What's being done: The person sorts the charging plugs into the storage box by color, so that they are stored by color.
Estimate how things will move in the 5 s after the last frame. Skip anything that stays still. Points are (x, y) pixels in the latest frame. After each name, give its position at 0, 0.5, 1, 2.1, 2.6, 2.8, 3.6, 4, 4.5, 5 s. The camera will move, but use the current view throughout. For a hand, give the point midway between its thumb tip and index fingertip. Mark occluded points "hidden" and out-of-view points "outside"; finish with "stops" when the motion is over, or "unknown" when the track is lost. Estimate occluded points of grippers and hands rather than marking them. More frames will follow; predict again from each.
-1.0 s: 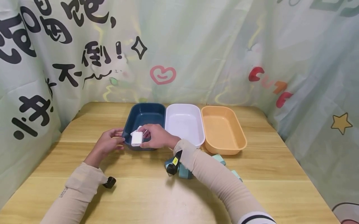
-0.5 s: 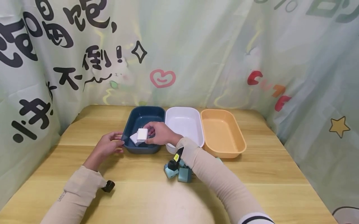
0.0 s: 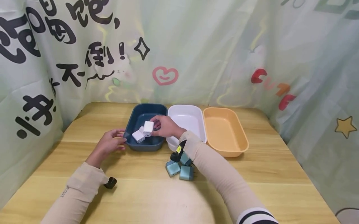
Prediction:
white charging plug: (149, 127) (152, 124) (153, 123) (155, 131) stops
right hand: (153, 129) (156, 125) (158, 123) (162, 122) (170, 128) (173, 131) (183, 151) (189, 162) (192, 171) (188, 169)

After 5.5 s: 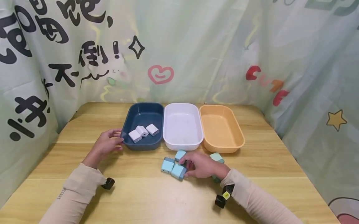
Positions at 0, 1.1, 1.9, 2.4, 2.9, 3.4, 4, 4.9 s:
blue charging plug: (179, 172) (176, 177) (177, 170) (177, 161) (175, 155) (175, 145) (175, 137) (176, 128)
right hand: (185, 172) (180, 176) (181, 172) (181, 164) (180, 157) (179, 148) (180, 139) (181, 128)

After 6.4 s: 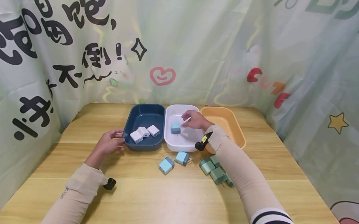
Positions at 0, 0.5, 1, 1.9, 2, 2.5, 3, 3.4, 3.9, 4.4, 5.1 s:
right hand: (185, 122) (188, 125) (191, 133) (193, 150) (194, 153) (193, 161) (189, 163) (186, 162) (184, 164) (185, 164) (184, 160)

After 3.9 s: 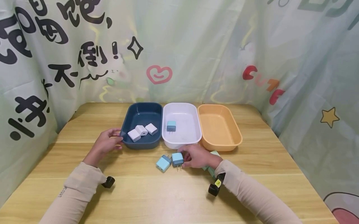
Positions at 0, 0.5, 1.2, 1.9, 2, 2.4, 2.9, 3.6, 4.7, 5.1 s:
blue charging plug: (177, 159) (178, 159) (177, 154) (176, 144) (176, 142) (176, 136) (177, 130) (179, 123) (180, 120) (185, 126)
right hand: (182, 161) (183, 161) (182, 157) (182, 145) (182, 144) (182, 137) (183, 132) (185, 124) (186, 121) (188, 120)

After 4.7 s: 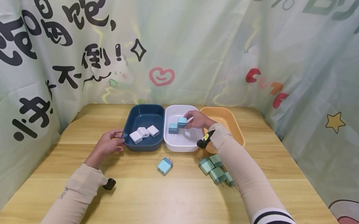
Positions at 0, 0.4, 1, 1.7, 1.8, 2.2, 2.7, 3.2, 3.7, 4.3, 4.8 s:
blue charging plug: (182, 123) (187, 129) stops
right hand: (188, 124) (190, 122) (188, 131) (182, 144) (180, 146) (175, 156) (174, 162) (172, 165) (169, 167) (170, 169) (170, 163)

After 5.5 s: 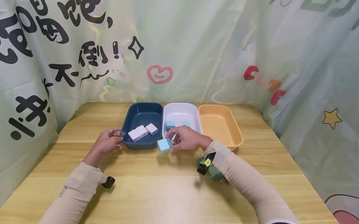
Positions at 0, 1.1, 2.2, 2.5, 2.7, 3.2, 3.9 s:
blue charging plug: (164, 145) (172, 127) (174, 118) stops
right hand: (171, 146) (178, 128) (180, 119) (180, 119) (180, 118) (184, 115) (196, 124)

